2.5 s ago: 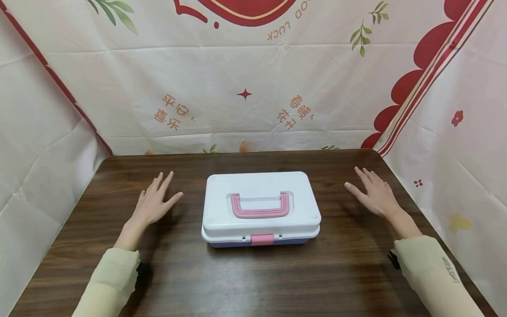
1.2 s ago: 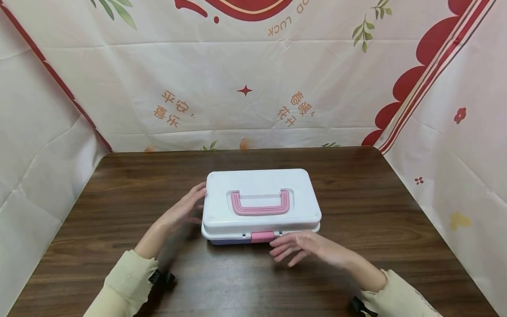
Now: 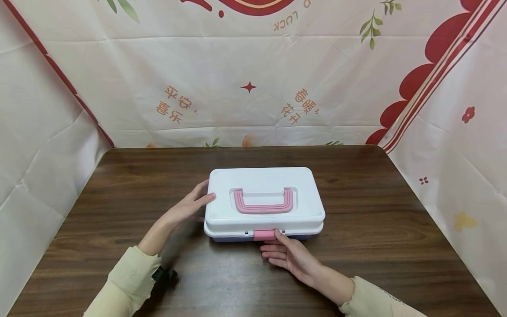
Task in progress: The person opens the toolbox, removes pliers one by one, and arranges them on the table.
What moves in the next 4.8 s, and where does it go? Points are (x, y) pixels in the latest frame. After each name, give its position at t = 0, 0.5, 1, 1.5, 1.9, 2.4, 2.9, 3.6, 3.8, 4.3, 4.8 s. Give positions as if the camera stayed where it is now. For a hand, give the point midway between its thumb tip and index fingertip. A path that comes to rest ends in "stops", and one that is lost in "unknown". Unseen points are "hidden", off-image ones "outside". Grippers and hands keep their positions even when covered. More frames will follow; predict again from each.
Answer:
left hand: (222, 187) (222, 187) (222, 187) (222, 186) (222, 187) (222, 187) (215, 186) (224, 213) (225, 213) (223, 210) (221, 190)
right hand: (279, 237) (279, 237) (278, 237) (275, 246) (280, 252) (282, 253) (287, 257) (318, 210) (317, 210) (316, 209) (321, 198)

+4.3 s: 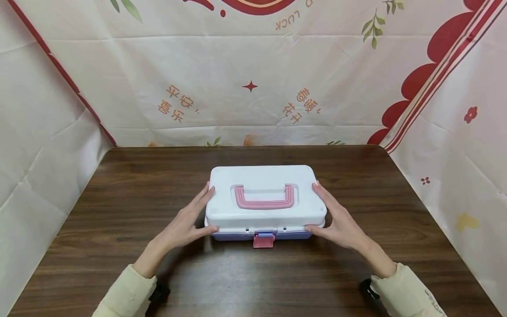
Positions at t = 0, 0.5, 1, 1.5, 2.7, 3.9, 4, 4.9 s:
white and purple toolbox: (265, 203) (264, 199) (265, 198) (264, 195) (263, 182) stops
left hand: (224, 209) (222, 188) (221, 191) (220, 170) (218, 144) (222, 156) (222, 158) (223, 162)
right hand: (317, 208) (322, 198) (323, 193) (322, 171) (318, 131) (311, 154) (311, 155) (309, 159)

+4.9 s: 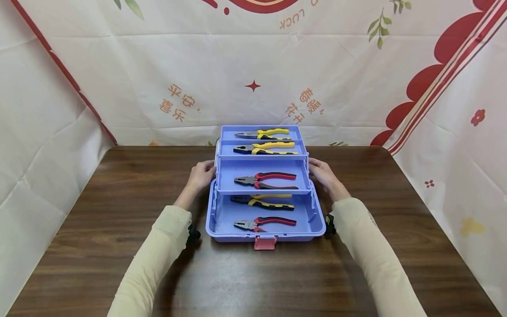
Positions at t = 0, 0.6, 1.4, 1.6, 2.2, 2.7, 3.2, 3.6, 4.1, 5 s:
yellow needle-nose pliers: (264, 135) (264, 135) (264, 135) (264, 135) (264, 135) (263, 134) (263, 133) (263, 133) (263, 133) (268, 123)
left hand: (224, 163) (219, 165) (227, 185) stops
right hand: (311, 160) (323, 132) (282, 119) (276, 123) (273, 131) (272, 132) (271, 131) (272, 132) (272, 134) (276, 122)

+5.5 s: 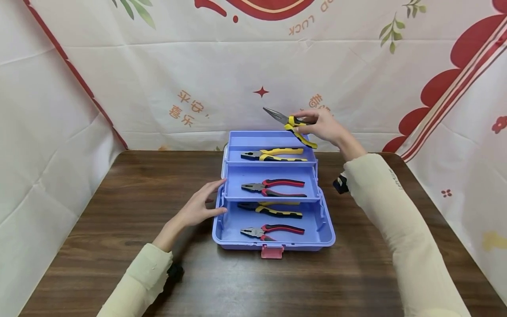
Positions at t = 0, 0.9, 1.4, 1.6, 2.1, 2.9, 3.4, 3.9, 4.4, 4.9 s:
yellow needle-nose pliers: (293, 124) (340, 145) (346, 181) (343, 192) (337, 203) (335, 206) (335, 207) (338, 211) stops
right hand: (300, 122) (347, 142) (353, 179) (351, 191) (344, 201) (342, 204) (346, 203) (360, 162) (305, 141) (281, 148)

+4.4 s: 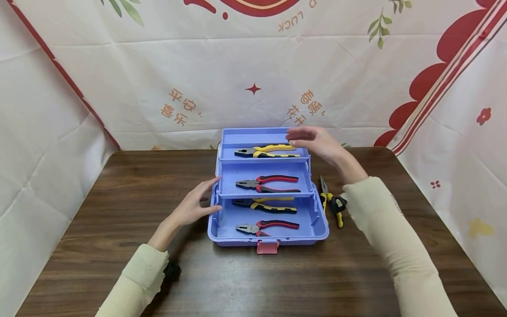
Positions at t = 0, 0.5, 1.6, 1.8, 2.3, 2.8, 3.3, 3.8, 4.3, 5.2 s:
yellow and black combination pliers: (265, 151) (265, 151) (263, 152) (263, 152) (263, 152) (264, 152) (264, 152) (267, 150) (272, 139) (309, 129)
right hand: (297, 137) (273, 145) (266, 149) (267, 150) (265, 151) (264, 152) (264, 153) (264, 149) (269, 136) (309, 122)

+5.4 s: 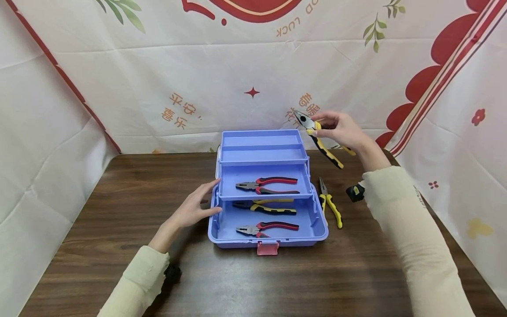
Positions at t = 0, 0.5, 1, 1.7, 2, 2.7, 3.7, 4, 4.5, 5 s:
yellow and black combination pliers: (318, 135) (339, 152) (351, 175) (348, 196) (348, 198) (346, 199) (342, 192) stops
right hand: (320, 126) (341, 141) (354, 163) (353, 187) (353, 189) (352, 191) (345, 166) (316, 158) (280, 166) (270, 177)

